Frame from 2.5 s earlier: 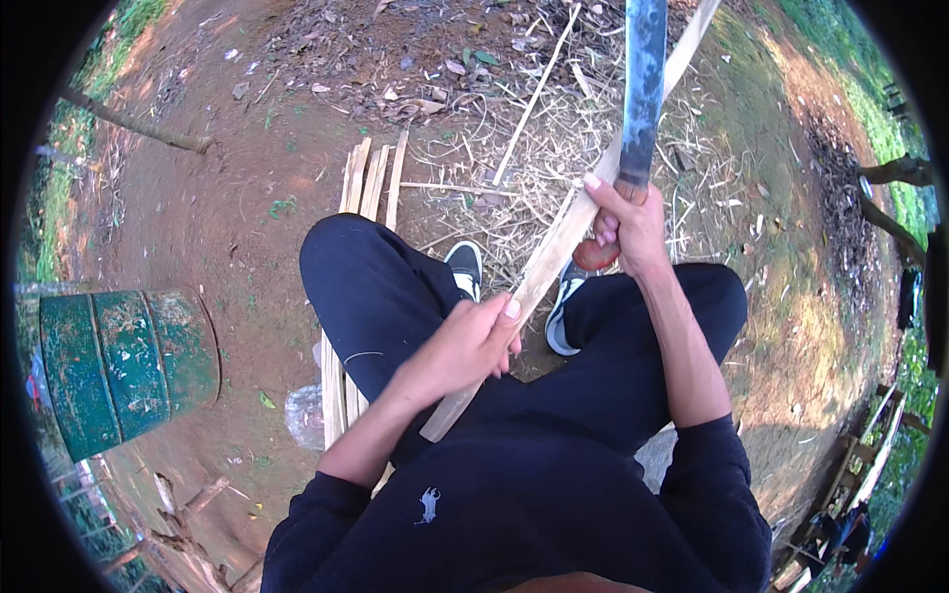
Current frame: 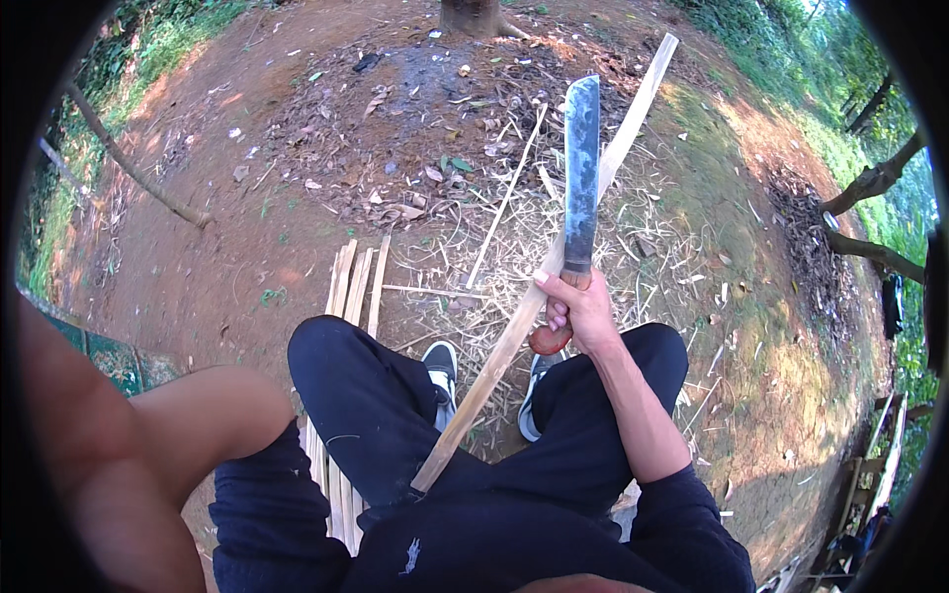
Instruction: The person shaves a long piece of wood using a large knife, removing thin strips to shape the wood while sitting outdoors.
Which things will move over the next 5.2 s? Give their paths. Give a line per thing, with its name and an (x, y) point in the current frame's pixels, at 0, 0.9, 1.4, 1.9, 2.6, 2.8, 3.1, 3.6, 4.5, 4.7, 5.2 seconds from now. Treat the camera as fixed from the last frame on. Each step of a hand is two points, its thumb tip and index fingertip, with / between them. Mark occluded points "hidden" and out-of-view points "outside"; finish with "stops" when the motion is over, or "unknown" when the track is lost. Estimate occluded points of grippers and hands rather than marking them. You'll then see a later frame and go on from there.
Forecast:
machete with a reddish wooden handle: (580, 215) (498, 209) (439, 310) (524, 223) (447, 316) (547, 191) (477, 245) (432, 354) (602, 192) (598, 205) (516, 202)
long pale wooden strip: (552, 264) (489, 300) (476, 327) (464, 334) (458, 302) (455, 315) (460, 327) (448, 313) (497, 310) (510, 314) (476, 281)
right hand: (540, 276)/(551, 285) (531, 279)/(559, 289) (512, 325)/(529, 317) (558, 276)/(572, 279) (523, 296)/(537, 302) (566, 255)/(580, 266) (524, 296)/(542, 293) (505, 341)/(513, 328) (550, 260)/(543, 258) (537, 266)/(544, 265) (494, 276)/(490, 282)

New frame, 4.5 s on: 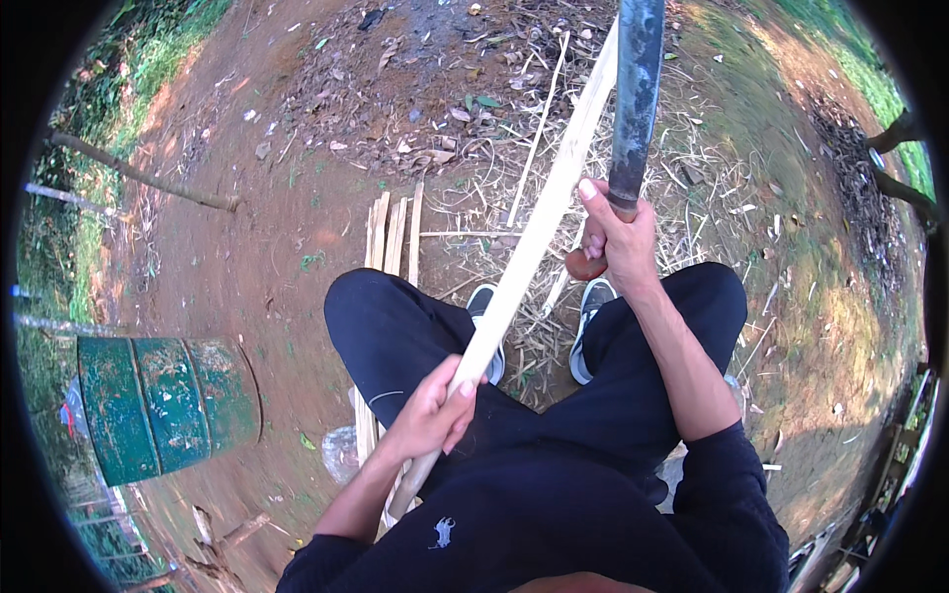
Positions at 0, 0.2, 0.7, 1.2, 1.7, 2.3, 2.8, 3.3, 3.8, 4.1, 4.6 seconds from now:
machete with a reddish wooden handle: (635, 111) (632, 126) (534, 128) (494, 104) (534, 174) (528, 160) (532, 182) (558, 124) (634, 92) (606, 126) (646, 103)
long pale wooden strip: (531, 249) (544, 254) (500, 220) (504, 193) (523, 242) (502, 258) (505, 256) (509, 262) (509, 274) (513, 261) (514, 271)
left hand: (473, 383)/(484, 383) (476, 408)/(483, 404) (510, 255)/(516, 235) (505, 201)/(532, 216) (528, 247)/(527, 277) (513, 246)/(513, 273) (512, 252)/(511, 283) (515, 258)/(511, 285) (519, 261)/(514, 290) (521, 262)/(515, 290) (524, 276)/(515, 299)
right hand: (584, 190)/(577, 189) (569, 198)/(578, 196) (519, 213)/(517, 220) (581, 154)/(600, 156) (599, 180)/(607, 170) (586, 176)/(598, 178) (592, 188)/(601, 186) (613, 149)/(622, 154) (656, 138)/(666, 143) (651, 147)/(661, 147) (668, 149)/(676, 151)

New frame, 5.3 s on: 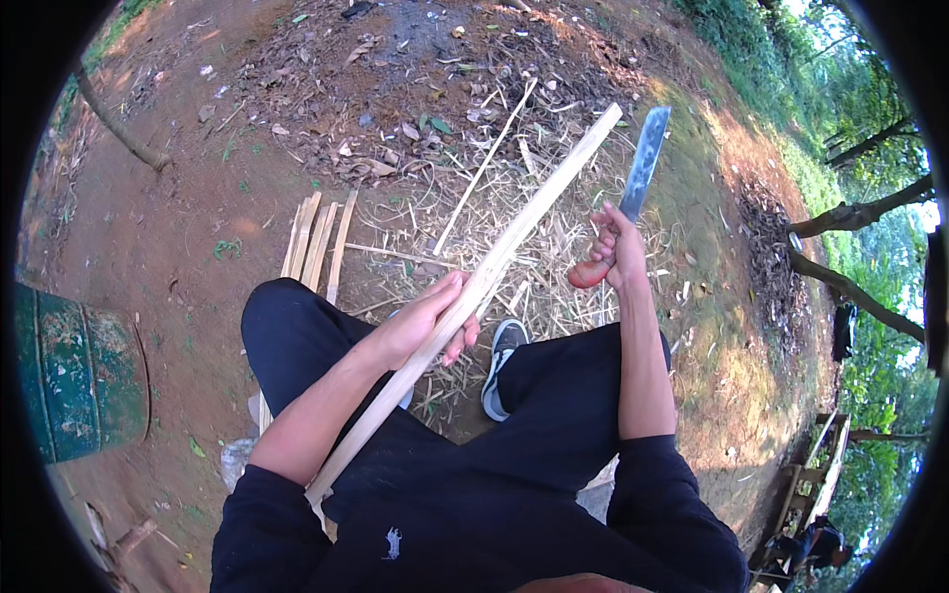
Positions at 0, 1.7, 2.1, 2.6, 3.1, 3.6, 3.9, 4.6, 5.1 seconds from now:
machete with a reddish wooden handle: (635, 196) (447, 251) (476, 204) (459, 248) (516, 187) (502, 199) (524, 196) (581, 184) (628, 207)
long pale wooden strip: (474, 292) (453, 298) (452, 294) (447, 293) (446, 288) (444, 315) (447, 321) (464, 314) (468, 327)
left hand: (456, 278)/(480, 286) (459, 275)/(481, 294) (455, 273)/(478, 289) (457, 271)/(469, 284) (451, 271)/(470, 292) (457, 281)/(473, 302) (458, 294)/(473, 314) (462, 313)/(474, 335) (461, 317)/(474, 348)
right hand: (609, 203)/(593, 218) (510, 259)/(519, 250) (521, 245)/(535, 246) (518, 257)/(525, 246) (551, 225)/(561, 229) (541, 226)/(554, 233) (558, 229)/(570, 230) (592, 229)/(601, 232) (628, 235)/(627, 238)

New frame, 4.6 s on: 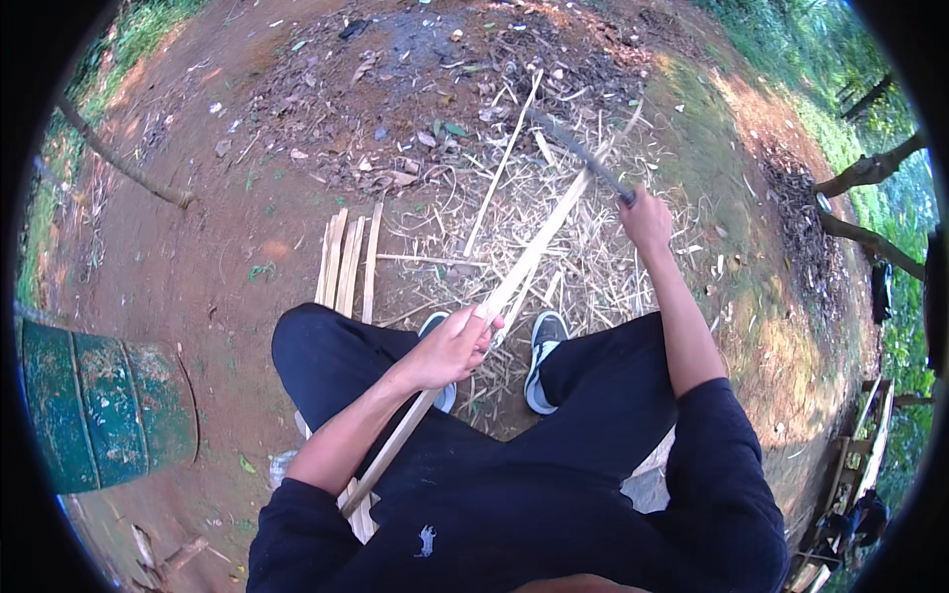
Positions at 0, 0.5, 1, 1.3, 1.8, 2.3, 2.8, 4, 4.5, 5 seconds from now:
machete with a reddish wooden handle: (596, 168) (647, 186) (625, 162) (490, 191) (442, 277) (478, 247) (580, 142) (585, 185) (626, 176) (483, 210)
long pale wooden strip: (492, 308) (497, 321) (482, 276) (472, 277) (479, 270) (461, 271) (469, 293) (472, 288) (465, 272) (471, 278)
left hand: (490, 308)/(505, 328) (489, 311)/(505, 341) (462, 267)/(500, 281) (451, 263)/(485, 283) (468, 274)/(488, 302) (453, 253)/(473, 286) (459, 273)/(479, 305) (460, 268)/(486, 298) (448, 260)/(474, 294) (456, 269)/(475, 306)
right hand: (613, 211)/(623, 213) (651, 213)/(651, 217) (603, 204)/(610, 213) (554, 233)/(564, 219) (524, 270)/(536, 267) (542, 236)/(550, 238) (596, 193)/(603, 205) (576, 215)/(587, 232) (594, 200)/(598, 219) (554, 214)/(565, 223)

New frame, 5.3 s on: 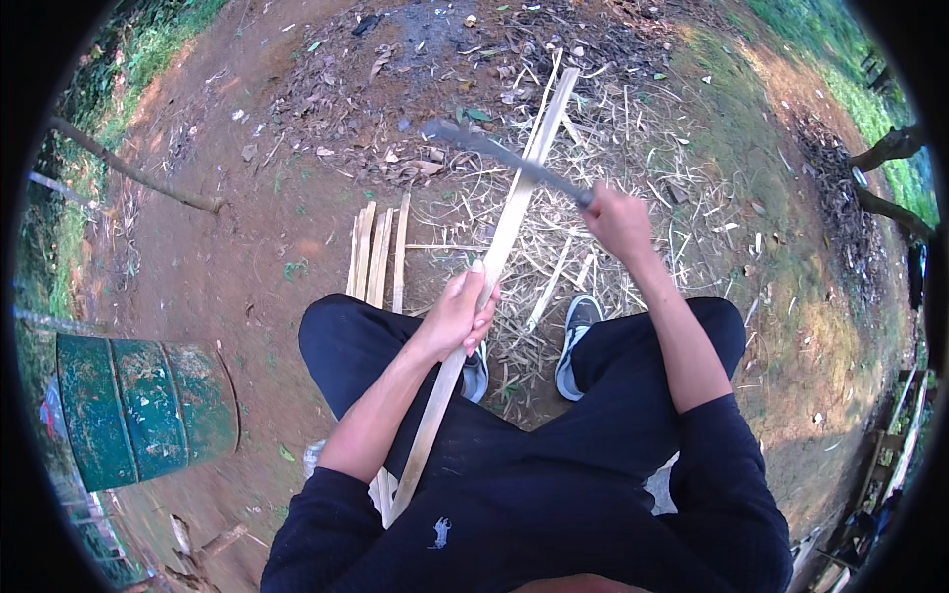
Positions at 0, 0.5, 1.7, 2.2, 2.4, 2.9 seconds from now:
machete with a reddish wooden handle: (531, 170) (653, 164) (670, 133) (689, 105) (710, 126) (702, 135)
long pale wooden strip: (483, 285) (479, 281) (256, 4) (516, 101) (534, 148) (573, 173)
left hand: (477, 263)/(495, 297) (473, 259)/(493, 291) outside (465, 100)/(467, 83) (493, 151)/(499, 131) (499, 208)/(487, 188)
right hand: (582, 199)/(593, 205) (629, 182)/(634, 192) (640, 154)/(646, 165) (640, 128)/(625, 116) (648, 136)/(635, 120) (640, 143)/(640, 160)

